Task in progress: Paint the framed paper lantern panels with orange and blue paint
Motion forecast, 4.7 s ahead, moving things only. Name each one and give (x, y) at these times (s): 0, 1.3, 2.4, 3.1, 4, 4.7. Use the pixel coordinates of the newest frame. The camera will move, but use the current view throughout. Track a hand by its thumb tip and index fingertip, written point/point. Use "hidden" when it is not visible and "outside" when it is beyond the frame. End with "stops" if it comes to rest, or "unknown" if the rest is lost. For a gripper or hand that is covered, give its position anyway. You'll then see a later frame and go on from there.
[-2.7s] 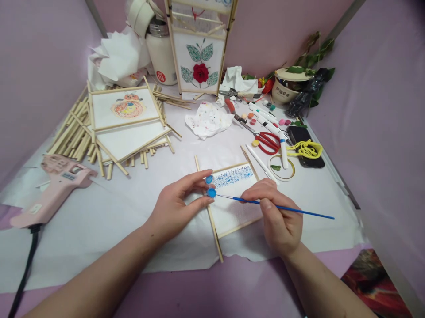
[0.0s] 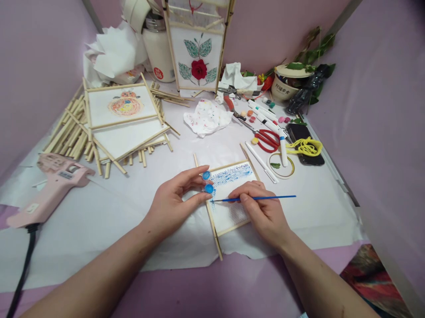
thin blue paintbrush: (254, 199) (275, 207) (257, 203) (258, 206) (257, 200) (272, 209)
small blue paint pot with flip lid: (209, 185) (212, 192) (210, 187) (210, 187) (210, 187) (213, 193)
left hand: (210, 194)/(208, 168) (212, 200)/(213, 174) (211, 196)/(210, 170) (211, 197)/(210, 170) (212, 196)/(210, 171) (212, 201)/(216, 177)
right hand: (243, 196)/(231, 202) (260, 201)/(245, 207) (243, 201)/(234, 212) (244, 204)/(235, 217) (246, 197)/(236, 206) (257, 203)/(242, 208)

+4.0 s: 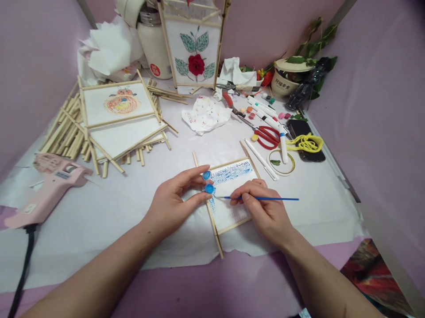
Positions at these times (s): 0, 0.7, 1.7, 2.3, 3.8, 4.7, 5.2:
thin blue paintbrush: (256, 198) (271, 207) (263, 195) (261, 198) (274, 200) (271, 198) (256, 202)
left hand: (211, 194)/(209, 168) (212, 199)/(215, 174) (211, 195)/(209, 168) (211, 194)/(209, 169) (212, 197)/(210, 170) (212, 199)/(214, 173) (212, 199)/(214, 173)
right hand: (246, 195)/(236, 203) (256, 201)/(241, 205) (249, 192)/(239, 201) (247, 193)/(238, 205) (261, 194)/(245, 202) (258, 193)/(246, 202) (245, 200)/(237, 213)

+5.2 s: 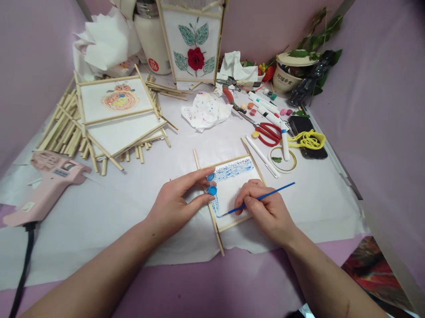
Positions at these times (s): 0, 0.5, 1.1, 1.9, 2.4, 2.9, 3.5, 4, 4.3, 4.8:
thin blue paintbrush: (257, 200) (258, 201) (256, 202) (258, 201) (267, 201) (274, 205) (274, 195) (260, 197) stops
right hand: (246, 197)/(238, 211) (246, 198)/(238, 212) (245, 202)/(237, 215) (247, 199)/(240, 214) (255, 198)/(247, 214) (257, 199)/(240, 202) (260, 191)/(250, 204) (249, 195)/(241, 208) (249, 195)/(241, 208) (250, 197)/(244, 212)

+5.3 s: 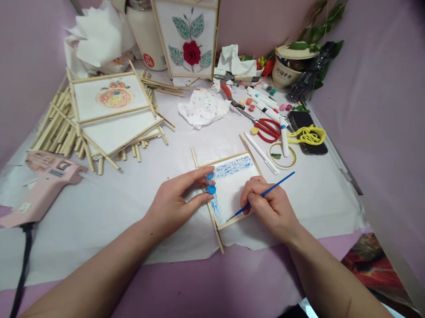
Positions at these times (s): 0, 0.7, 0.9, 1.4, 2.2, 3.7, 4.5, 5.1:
thin blue paintbrush: (261, 196) (273, 200) (273, 200) (263, 182) (263, 185) (262, 185) (263, 189) (274, 191)
small blue paint pot with flip lid: (211, 186) (212, 188) (213, 189) (208, 183) (204, 177) (204, 177) (204, 178) (208, 181)
left hand: (212, 195)/(213, 170) (212, 196)/(216, 171) (213, 197)/(217, 172) (209, 192)/(208, 165) (207, 186)/(203, 160) (208, 186)/(204, 160) (208, 187)/(204, 160) (210, 190)/(207, 165)
right hand: (249, 194)/(244, 211) (256, 193)/(240, 197) (255, 194)/(239, 197) (252, 178)/(241, 182) (250, 181)/(240, 190) (249, 181)/(238, 187) (251, 185)/(242, 198) (261, 186)/(246, 191)

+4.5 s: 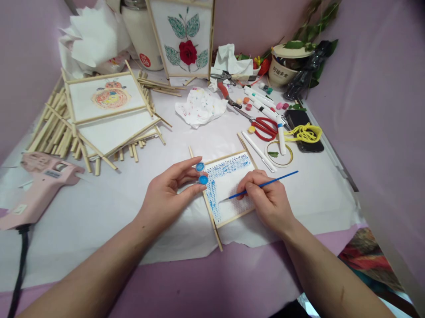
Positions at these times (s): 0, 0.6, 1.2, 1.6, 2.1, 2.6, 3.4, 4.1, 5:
thin blue paintbrush: (260, 186) (270, 189) (265, 193) (264, 184) (259, 186) (260, 189) (266, 191) (264, 188) (258, 190)
small blue paint pot with flip lid: (202, 177) (205, 180) (209, 186) stops
left hand: (205, 186)/(201, 160) (207, 189)/(205, 164) (209, 194)/(212, 170) stops
right hand: (248, 183)/(240, 196) (258, 184)/(243, 189) (250, 189)/(236, 194) (252, 181)/(242, 190) (247, 183)/(239, 195) (248, 187)/(241, 200) (250, 187)/(237, 191) (251, 184)/(241, 195) (248, 190)/(241, 204)

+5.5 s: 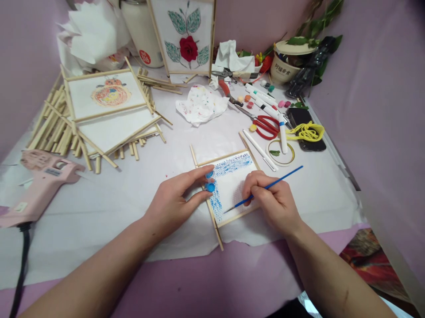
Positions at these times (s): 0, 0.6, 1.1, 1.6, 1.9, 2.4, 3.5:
thin blue paintbrush: (264, 189) (269, 191) (263, 187) (257, 192) (255, 193) (261, 186) (256, 192)
right hand: (252, 188)/(246, 203) (252, 186)/(238, 193) (253, 185)/(247, 200) (249, 192)/(244, 207) (247, 192)/(242, 207) (249, 186)/(242, 201) (244, 192)/(237, 207)

